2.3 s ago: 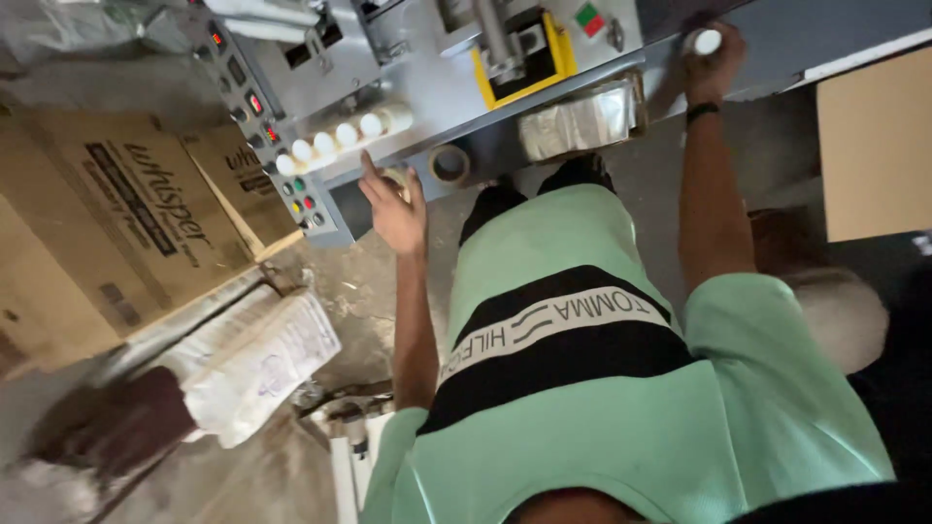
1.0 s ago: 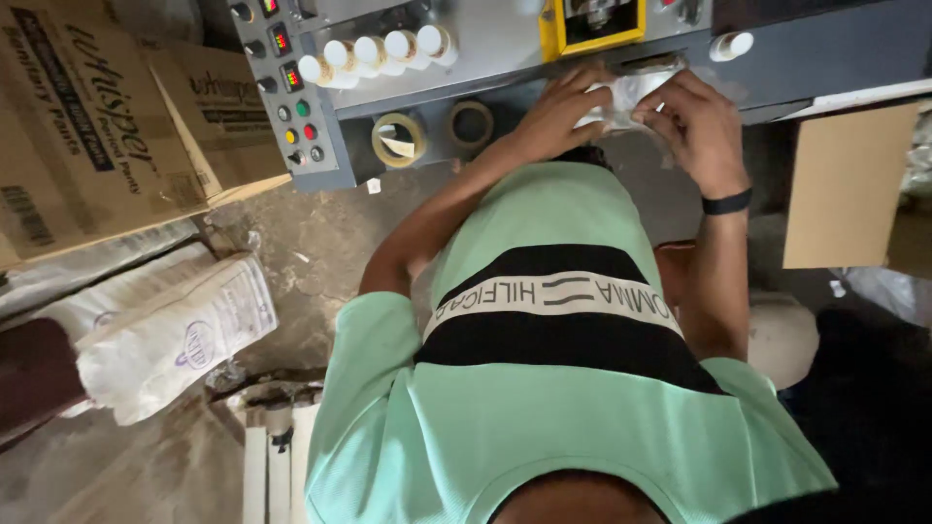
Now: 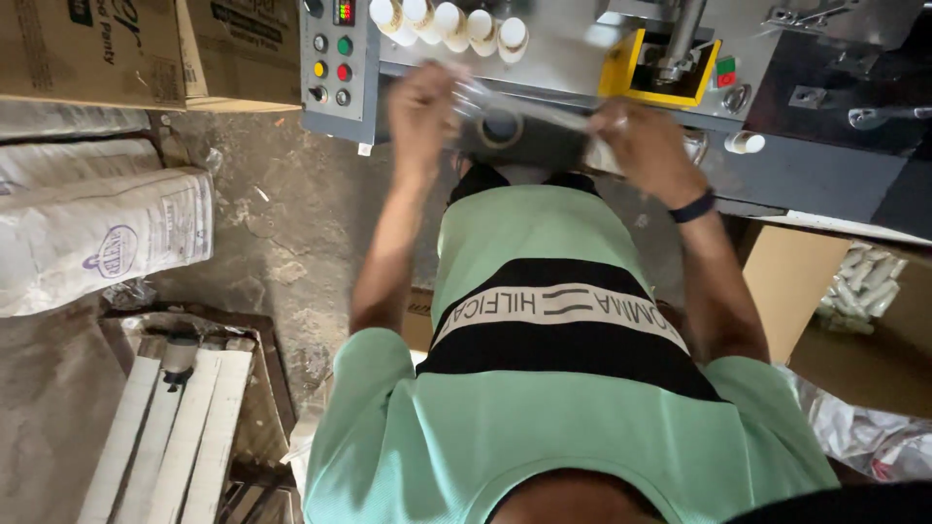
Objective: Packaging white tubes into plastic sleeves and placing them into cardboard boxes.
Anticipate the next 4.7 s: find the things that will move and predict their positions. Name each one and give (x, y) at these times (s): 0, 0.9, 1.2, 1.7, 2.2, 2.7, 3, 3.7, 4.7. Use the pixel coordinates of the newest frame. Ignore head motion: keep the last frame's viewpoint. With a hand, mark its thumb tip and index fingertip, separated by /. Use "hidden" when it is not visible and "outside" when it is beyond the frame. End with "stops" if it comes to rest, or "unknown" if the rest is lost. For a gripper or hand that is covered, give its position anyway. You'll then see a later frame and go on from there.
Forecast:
stack of white paper cups: (513, 39) (513, 39) (516, 28) (526, 95) (535, 165) hidden hidden hidden hidden
stack of white paper cups: (482, 31) (482, 31) (482, 31) (482, 31) (482, 31) (482, 31) (482, 31) (482, 31) (485, 70)
clear plastic sleeve: (517, 108) (552, 105) (521, 6) (504, 172) (553, 151) (761, 201) hidden hidden hidden
clear plastic sleeve: hidden hidden hidden hidden hidden hidden (662, 173) (560, 113) (489, 78)
left hand: (456, 80)/(459, 80) (526, 118)/(519, 118) (503, 70)/(509, 48) (502, 123)/(506, 111) (561, 137)/(572, 109) (659, 203)/(667, 174) (633, 167)/(631, 171) (546, 134)/(531, 136) (476, 120)/(481, 92)
right hand: (599, 130)/(598, 122) (547, 149)/(549, 148) (557, 34)/(552, 18) (499, 184)/(486, 170) (571, 137)/(578, 105) (721, 229)/(771, 182) (643, 200)/(683, 162) (566, 134)/(568, 133) (505, 117)/(502, 99)

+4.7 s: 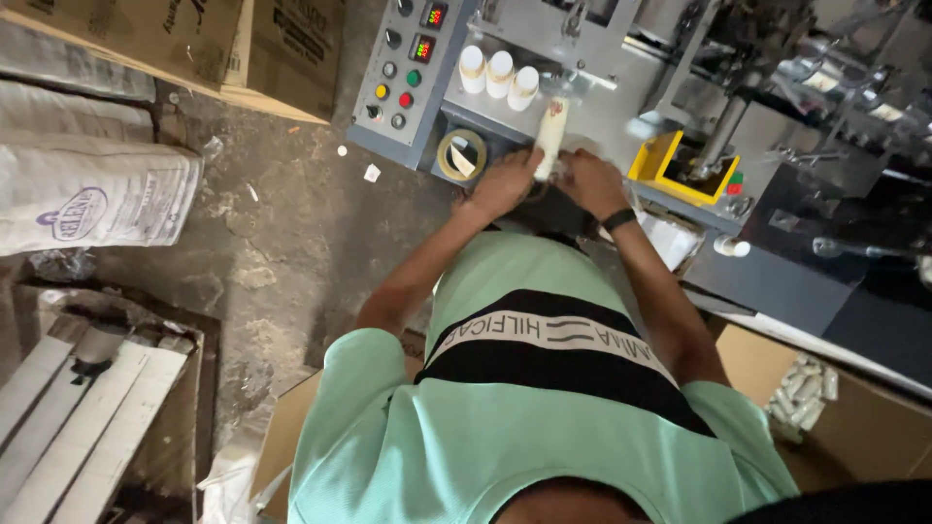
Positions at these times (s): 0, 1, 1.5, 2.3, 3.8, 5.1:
stack of white paper cups: (523, 87) (523, 87) (523, 87) (523, 87) (618, 220) hidden
clear plastic sleeve: hidden (714, 251) (697, 245) (571, 193) (622, 199) hidden
left hand: (528, 177)/(538, 155) (670, 256)/(662, 247) (671, 212)/(666, 221) (565, 185)/(564, 178) (623, 184)/(618, 182) (653, 259)/(675, 229)
right hand: (558, 181)/(559, 166) (720, 295)/(713, 265) (729, 252)/(730, 240) (573, 212)/(586, 210) (636, 183)/(653, 179) (671, 255)/(673, 255)

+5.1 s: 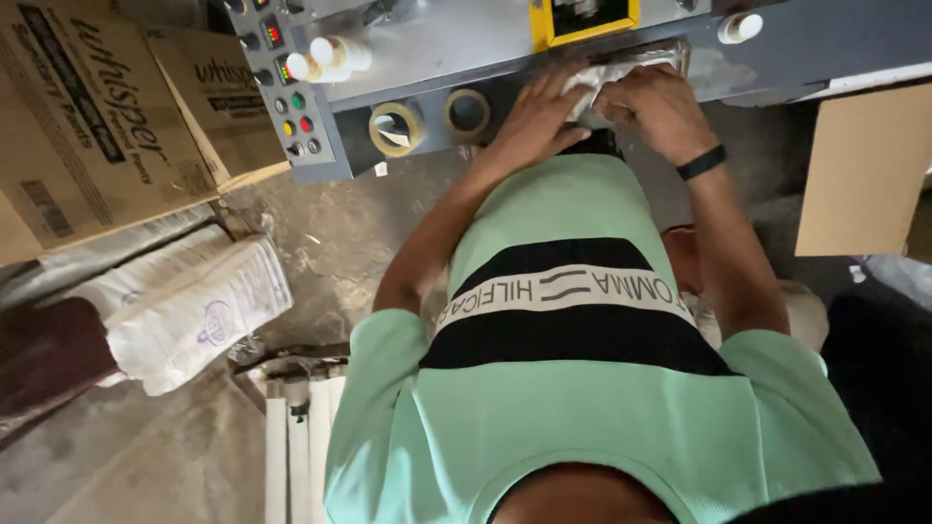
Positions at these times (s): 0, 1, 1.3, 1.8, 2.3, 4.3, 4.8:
clear plastic sleeve: (604, 84) (425, 127) (374, 133) (391, 143) (290, 55) hidden hidden
left hand: (585, 132)/(588, 86) (411, 112)/(413, 128) (377, 146)/(358, 145) (379, 151)/(364, 142) (305, 111)/(284, 88) (733, 95)/(732, 73) (721, 78)/(724, 50)
right hand: (610, 111)/(613, 109) (449, 134)/(460, 125) (438, 133)/(429, 125) (412, 144)/(407, 148) (322, 47)/(293, 33) unknown

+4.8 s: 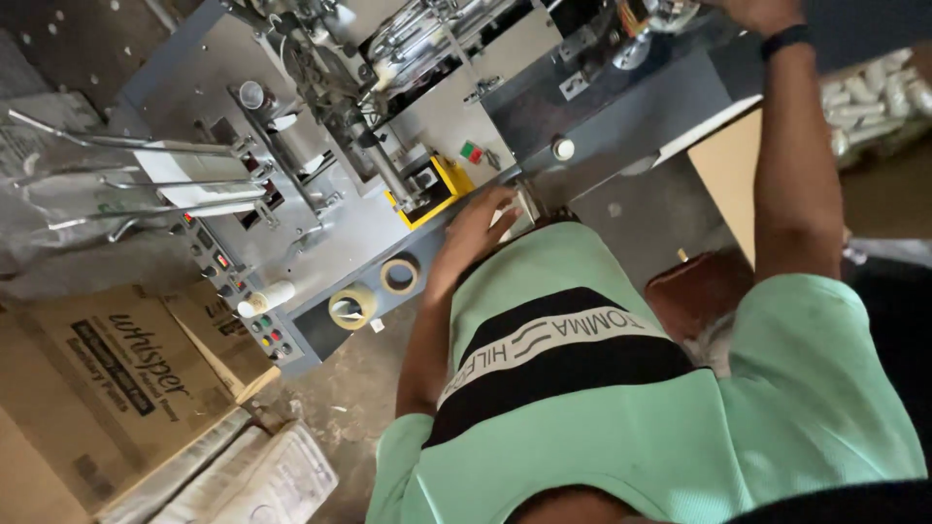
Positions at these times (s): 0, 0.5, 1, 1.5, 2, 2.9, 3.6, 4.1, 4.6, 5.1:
stack of white paper cups: hidden outside (540, 111) (429, 186) (335, 256) (292, 274) stops
short stack of white paper cups: hidden hidden hidden hidden hidden hidden (408, 257) (551, 147) (563, 138) (564, 148)
small folded paper strip: (349, 313) (349, 313) (349, 313) (349, 313) (349, 313) (340, 297) (299, 343) hidden hidden hidden
left hand: (516, 213)/(512, 194) (552, 166)/(534, 109) (443, 132)/(457, 109) (356, 243)/(373, 229) (306, 315)/(280, 311) (326, 304)/(329, 296) (335, 302)/(357, 291) (415, 262)/(420, 261) (459, 252)/(459, 251) (465, 254)/(463, 252)

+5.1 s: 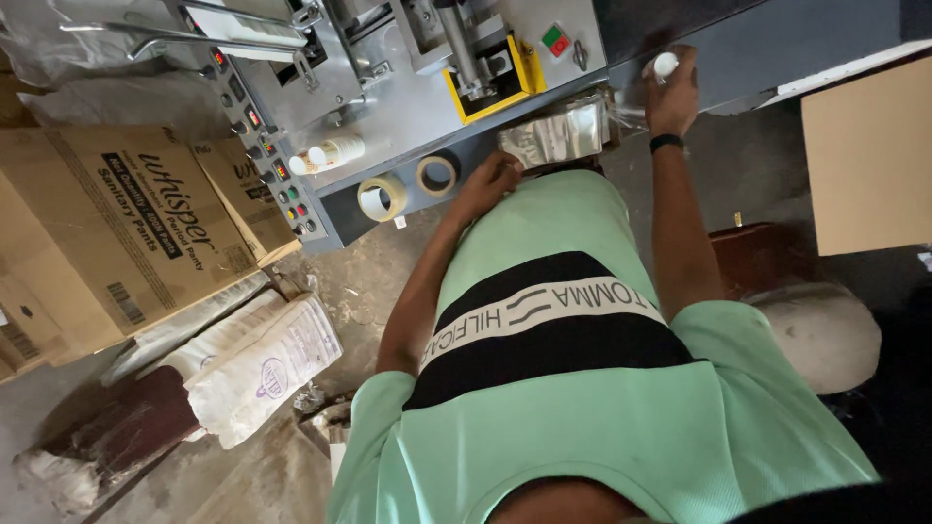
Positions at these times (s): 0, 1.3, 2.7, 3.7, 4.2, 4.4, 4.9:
stack of white paper cups: (336, 151) (336, 151) (376, 184) (804, 137) hidden hidden hidden
clear plastic sleeve: (553, 138) (349, 212) (369, 191) (799, 141) hidden hidden hidden
left hand: (519, 170)/(516, 167) (318, 226)/(317, 226) (375, 215)/(365, 194) (535, 198)/(538, 181) (555, 191)/(553, 169) (533, 190)/(532, 170) (569, 92)/(593, 70)
right hand: (647, 67)/(683, 46) (399, 210)/(403, 204) (375, 209)/(375, 205) (706, 134)/(706, 116) unknown

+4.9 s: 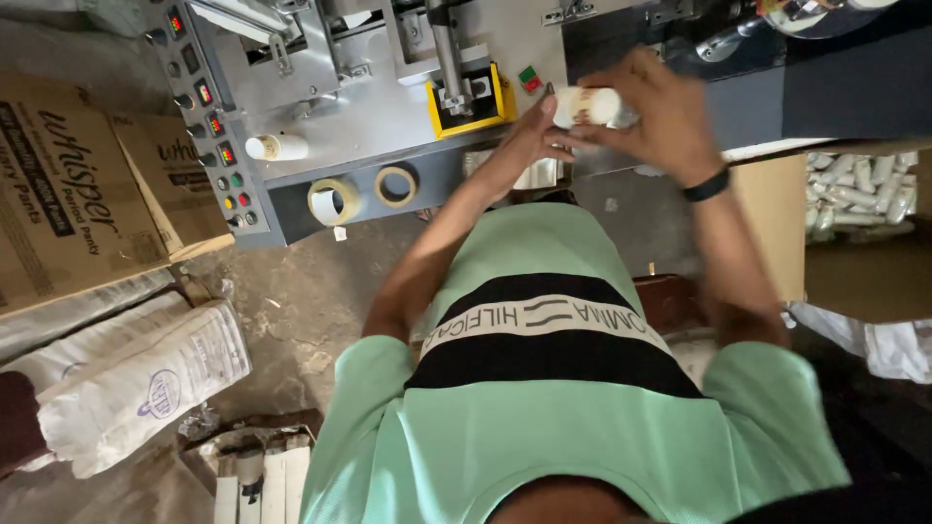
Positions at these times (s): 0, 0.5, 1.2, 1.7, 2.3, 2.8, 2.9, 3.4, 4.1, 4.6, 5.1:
stack of white paper cups: (590, 108) (606, 121) (619, 120) (609, 129) (612, 123) (364, 167) (336, 172) (287, 143) (250, 161) (266, 155) (266, 155)
clear plastic sleeve: hidden hidden hidden (512, 196) (442, 204) (377, 213) (354, 225) hidden hidden (315, 238) (291, 207)
left hand: (545, 106)/(563, 95) (535, 171)/(530, 169) (501, 187)/(497, 183) (505, 190)/(499, 185) (422, 198)/(421, 202) (317, 185)/(353, 176) (290, 190)/(333, 189) (286, 198)/(291, 192) (272, 188)/(297, 184) (301, 197)/(329, 190) (275, 204)/(283, 208)
right hand: (589, 128)/(599, 73) (594, 126)/(618, 104) (608, 121)/(637, 106) (595, 127)/(622, 113) (581, 132)/(600, 122) (337, 193)/(340, 160) (305, 206)/(304, 170) (282, 161)/(276, 132) (238, 176)/(229, 159) (325, 145)/(322, 112) (305, 204)/(305, 193)

